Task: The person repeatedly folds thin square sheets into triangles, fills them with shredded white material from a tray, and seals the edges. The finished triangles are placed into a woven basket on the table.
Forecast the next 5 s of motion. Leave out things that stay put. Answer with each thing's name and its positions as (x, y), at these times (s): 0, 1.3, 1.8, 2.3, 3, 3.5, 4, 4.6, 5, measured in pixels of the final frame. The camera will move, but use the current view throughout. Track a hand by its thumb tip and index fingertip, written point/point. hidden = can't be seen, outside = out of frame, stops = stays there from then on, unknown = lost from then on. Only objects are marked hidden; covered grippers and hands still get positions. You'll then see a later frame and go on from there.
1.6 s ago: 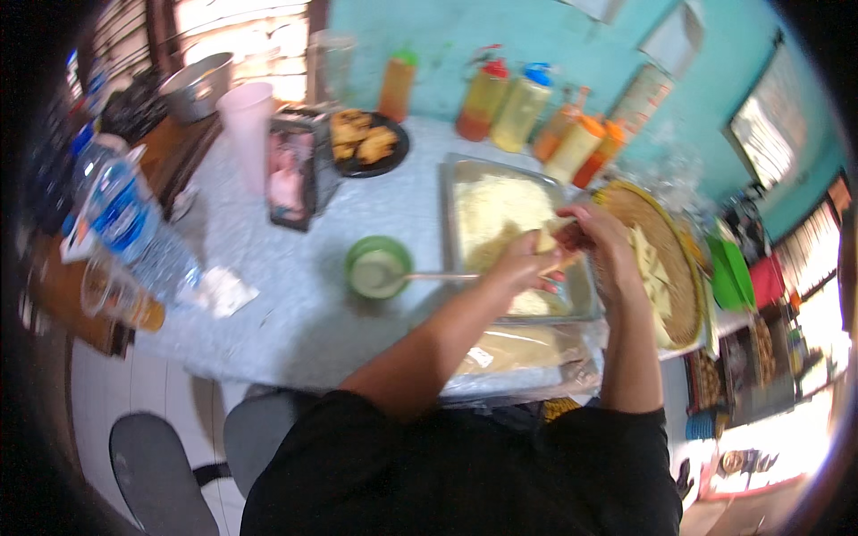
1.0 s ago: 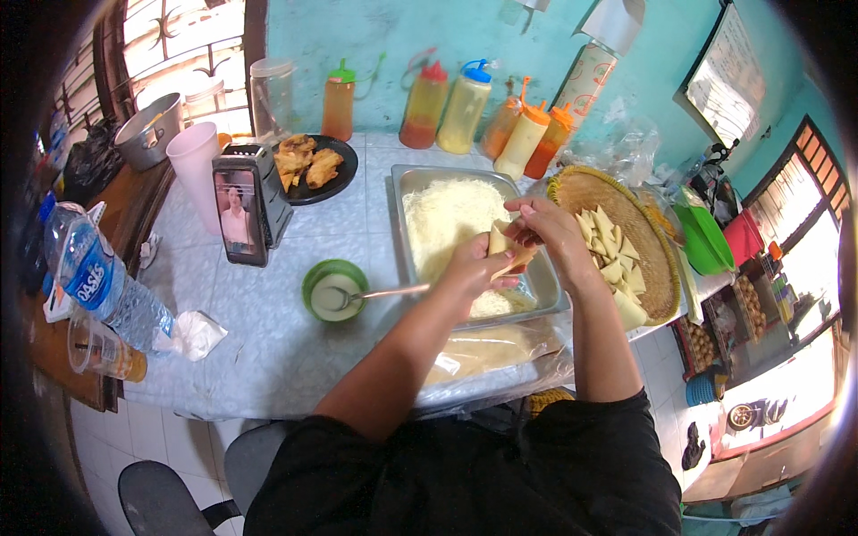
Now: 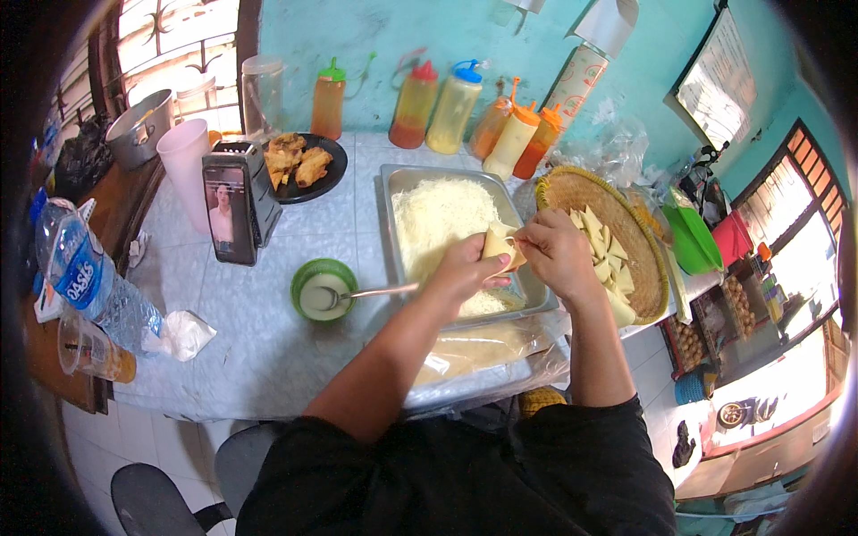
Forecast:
pale pastry sheet for a triangle parcel: (501, 248) (508, 248) (511, 248) (486, 227) (520, 252) (514, 254) (524, 266) stops
left hand: (508, 253)/(511, 244) (515, 260)/(519, 249) (515, 247)/(523, 244) (490, 231)/(490, 222) (513, 257)/(518, 247) (499, 246)/(508, 245) (490, 242)/(506, 242) (477, 243)/(496, 254) (470, 230)/(492, 252)
right hand: (528, 243)/(524, 236) (528, 241)/(514, 229) (532, 262)/(510, 239) (529, 251)/(525, 246) (518, 267)/(509, 232) (512, 260)/(509, 235) (509, 274)/(509, 241) (493, 284)/(490, 257) (494, 301)/(491, 263)

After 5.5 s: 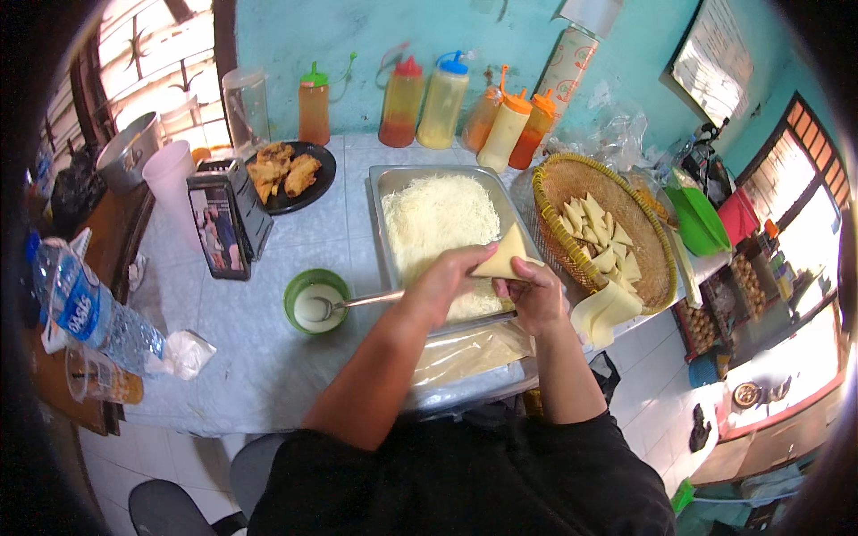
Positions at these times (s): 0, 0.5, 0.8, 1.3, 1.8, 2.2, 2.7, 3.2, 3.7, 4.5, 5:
pale pastry sheet for a triangle parcel: (505, 257) (486, 271) (487, 266) (468, 261) (483, 252) (490, 252) (495, 248) (498, 250) (499, 248) (501, 251) (517, 277)
left hand: (492, 245)/(503, 258) (482, 244)/(493, 251) (482, 247)/(490, 246) (462, 239)/(471, 239) (468, 230)/(477, 231) (468, 226)/(491, 238) (468, 224)/(493, 232) (485, 239)/(496, 235) (495, 244)/(503, 234) (500, 264)/(505, 244) (515, 291)/(510, 263)
right hand: (515, 263)/(496, 263) (479, 292)/(472, 266) (484, 287)/(482, 282) (480, 271)/(478, 254) (489, 298)/(476, 261) (502, 272)/(494, 247) (515, 245)/(507, 232) (510, 246)/(510, 235) (511, 260)/(522, 245) (517, 310)/(526, 274) (543, 289)/(524, 267)

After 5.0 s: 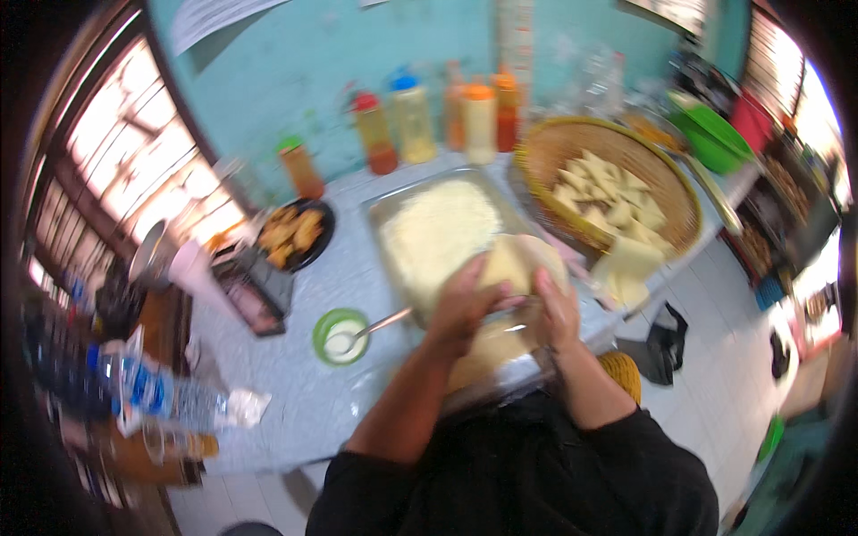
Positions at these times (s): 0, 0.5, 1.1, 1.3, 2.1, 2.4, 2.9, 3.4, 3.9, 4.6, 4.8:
pale pastry sheet for a triangle parcel: (515, 265) (510, 282) (495, 319) (410, 335) (325, 329) (328, 322) (332, 319) (335, 317) (334, 318) (320, 317) (328, 317)
metal spoon: (369, 330) (369, 330) (369, 330) (369, 330) (370, 328) (371, 316) (382, 309) (384, 310) (385, 310) (379, 303) (372, 297)
left hand: (511, 281)/(508, 253) (497, 246)/(523, 245) (483, 334)/(469, 295) (398, 343)/(402, 325) (303, 320)/(319, 318) (311, 316)/(327, 312) (310, 311)/(328, 312) (314, 311)/(332, 310) (318, 313)/(330, 312) (305, 312)/(312, 309) (313, 313)/(320, 307)
right hand: (541, 270)/(524, 252) (507, 296)/(505, 250) (503, 355)/(486, 314) (419, 369)/(413, 341) (406, 326)/(385, 311) (404, 315)/(388, 304) (413, 306)/(399, 297) (414, 307)/(399, 298) (414, 307)/(399, 299) (425, 314)/(397, 295) (418, 312)/(393, 294)

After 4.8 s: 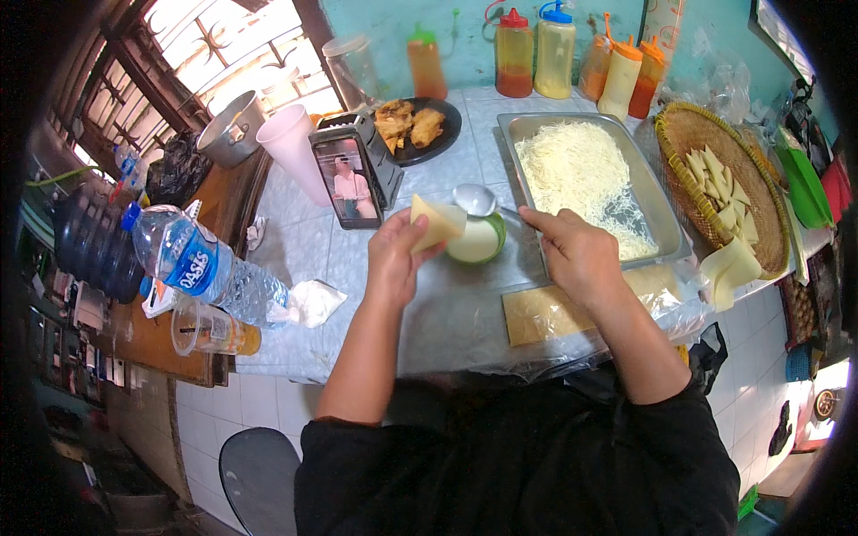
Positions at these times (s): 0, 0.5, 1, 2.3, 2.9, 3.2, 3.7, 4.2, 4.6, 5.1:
pale pastry sheet for a triangle parcel: (436, 222) (446, 230) (462, 236) (600, 296) (650, 317) (655, 333) (691, 336) (692, 338) (694, 335) (742, 196)
metal spoon: (505, 210) (509, 221) (508, 225) stops
left hand: (421, 214)/(427, 210) (434, 222)/(440, 212) (444, 228)/(456, 222) (639, 330)/(625, 274) (705, 323)/(706, 309) (714, 330)/(709, 308) (725, 334)/(721, 322) (719, 342)/(715, 337) (713, 324)/(716, 321) (716, 294)/(721, 282)
right hand: (549, 240)/(528, 213) (549, 252)/(528, 225) (551, 255)/(529, 230) (628, 357)/(643, 283) (709, 353)/(717, 316) (710, 362)/(721, 334) (729, 361)/(744, 336) (736, 350)/(742, 318) (737, 345)/(746, 313) (786, 221)/(788, 204)

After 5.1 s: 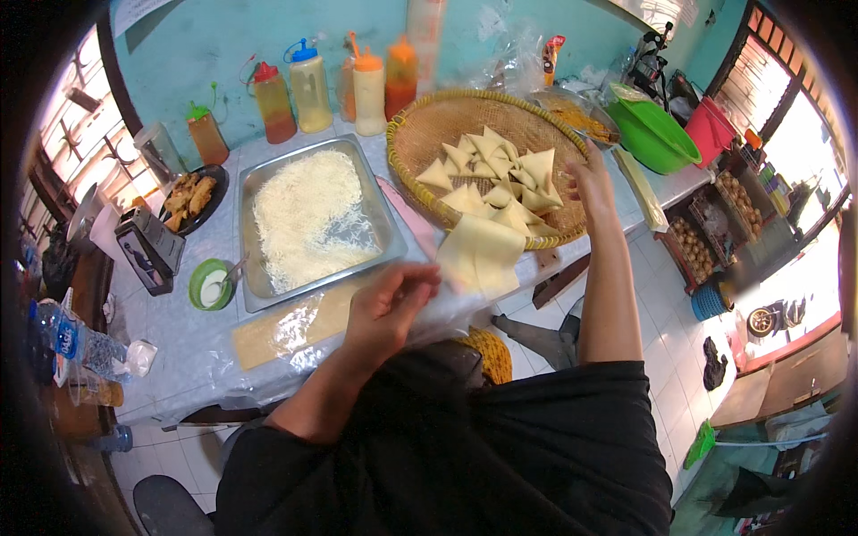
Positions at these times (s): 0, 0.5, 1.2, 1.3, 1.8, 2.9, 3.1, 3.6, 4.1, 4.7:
pale pastry sheet strip: hidden (478, 252) (489, 347) (498, 337) (505, 367) (510, 322) (506, 315) (491, 353) (454, 351) (407, 344)
left hand: (422, 289)/(433, 272) (423, 301)/(436, 286) (482, 247)/(515, 256) (501, 252)/(524, 249) (459, 355)/(515, 324) (456, 379)/(467, 373) (429, 343)/(441, 332) (443, 373)/(433, 320) (425, 369)/(443, 325) (352, 356)/(391, 309)
right hand: (567, 169)/(575, 150) (504, 274)/(503, 264) (498, 398)/(490, 350) (507, 390)/(508, 344) (574, 389)/(519, 361) (576, 321)/(575, 284) (602, 324)/(597, 296) (513, 367)/(505, 321) (477, 352)/(465, 312) (427, 349)/(425, 304)

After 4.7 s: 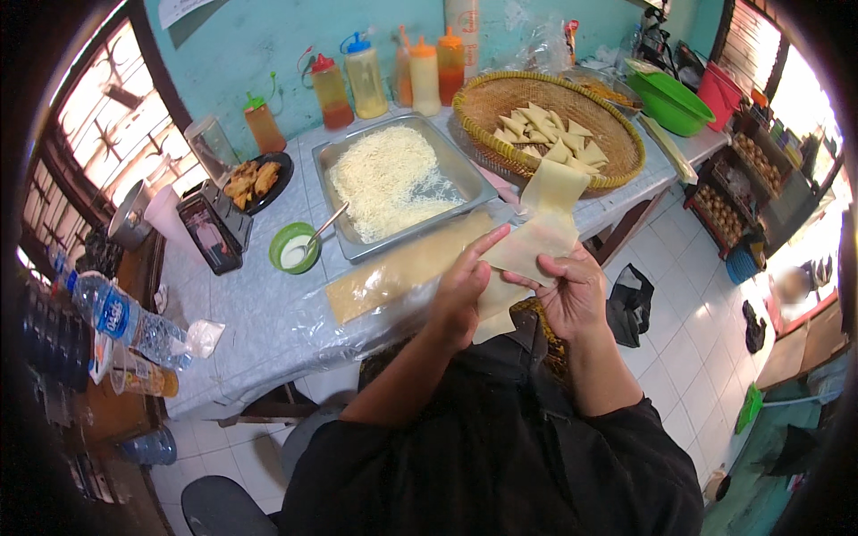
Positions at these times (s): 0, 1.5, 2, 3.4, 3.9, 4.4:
pale pastry sheet strip: (528, 255) (498, 292) (495, 288) (459, 235) (406, 146) (408, 154)
left hand: (486, 262)/(505, 231) (477, 257)/(509, 249) (462, 250)/(497, 235) (462, 278)/(478, 223) (417, 172)/(412, 141) (420, 181)/(408, 148)
right hand: (548, 255)/(537, 220) (511, 322)/(506, 304) (536, 316)/(544, 274) (494, 185)/(479, 174) (439, 212)/(435, 209) (462, 211)/(458, 209)

